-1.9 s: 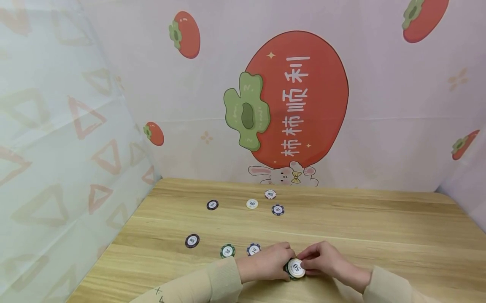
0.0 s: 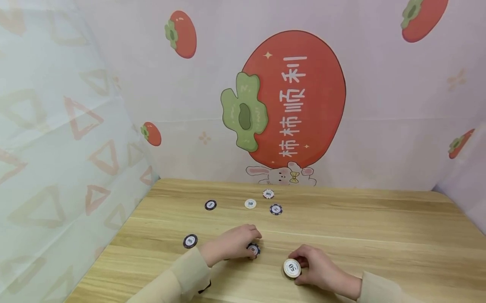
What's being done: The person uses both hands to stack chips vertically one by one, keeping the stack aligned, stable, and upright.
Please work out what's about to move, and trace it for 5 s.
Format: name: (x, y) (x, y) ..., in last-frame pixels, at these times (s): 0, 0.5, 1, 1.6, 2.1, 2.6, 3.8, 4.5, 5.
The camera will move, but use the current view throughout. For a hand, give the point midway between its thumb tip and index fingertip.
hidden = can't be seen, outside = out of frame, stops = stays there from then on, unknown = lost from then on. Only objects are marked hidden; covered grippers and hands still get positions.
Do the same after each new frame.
blue 10 poker chip: (253, 250) (253, 250) (252, 251) (253, 250) (263, 253) (275, 259) (288, 268) stops
left hand: (255, 249) (252, 254) (251, 256) (252, 251) (262, 253) (276, 259) (282, 265) stops

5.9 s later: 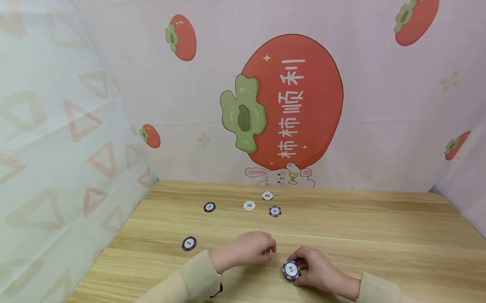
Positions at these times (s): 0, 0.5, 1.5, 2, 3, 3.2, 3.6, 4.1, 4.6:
green 20 poker chip: (225, 254) (225, 254) (227, 254) (226, 254) (237, 259) (241, 261) (251, 264) (263, 267) (274, 268)
left hand: (269, 256) (248, 252) (222, 258) (221, 255) (233, 260) (238, 262) (249, 265) (262, 265) (272, 263)

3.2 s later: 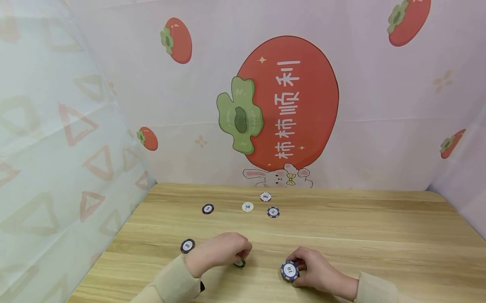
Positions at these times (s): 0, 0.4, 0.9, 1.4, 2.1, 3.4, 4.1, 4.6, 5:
green 20 poker chip: (239, 263) (249, 265) (261, 268) (272, 269) (282, 268) (290, 270) stops
left hand: (236, 263) (248, 266) (261, 267) (270, 264) (277, 264) (283, 266) (249, 249) (224, 238) (204, 236)

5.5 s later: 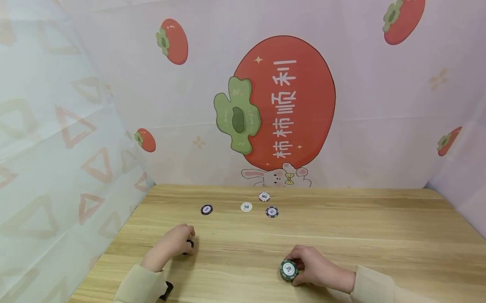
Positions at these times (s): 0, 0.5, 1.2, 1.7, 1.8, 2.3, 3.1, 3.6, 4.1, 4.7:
purple 500 poker chip: (189, 246) (189, 245) (188, 247) (200, 248) (203, 248) (218, 249) (248, 254) (261, 259) (276, 264) (283, 267)
left hand: (189, 246) (186, 248) (185, 247) (197, 247) (200, 248) (216, 249) (246, 255) (260, 258) (270, 262) (275, 265)

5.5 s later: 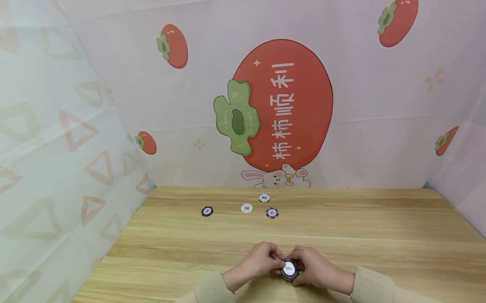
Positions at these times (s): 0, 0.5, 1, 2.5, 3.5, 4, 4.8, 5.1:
left hand: (282, 267) (282, 266) (284, 269) (233, 219) (211, 211) (209, 212) stops

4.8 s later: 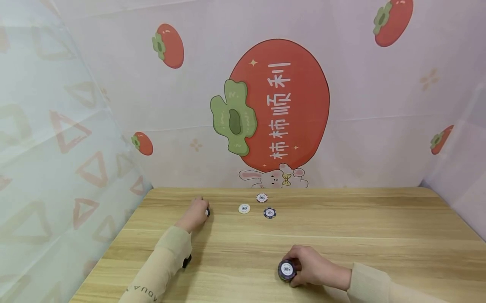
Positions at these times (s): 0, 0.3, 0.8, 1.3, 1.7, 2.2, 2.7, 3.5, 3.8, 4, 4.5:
purple 500 poker chip: (207, 212) (207, 214) (209, 215) (220, 220) (232, 224) (247, 232) (256, 239) (269, 249) (274, 254) (278, 248) (287, 272)
left hand: (202, 214) (203, 213) (206, 216) (218, 221) (230, 224) (245, 233) (257, 239) (267, 246) (270, 249) (274, 249) (279, 265)

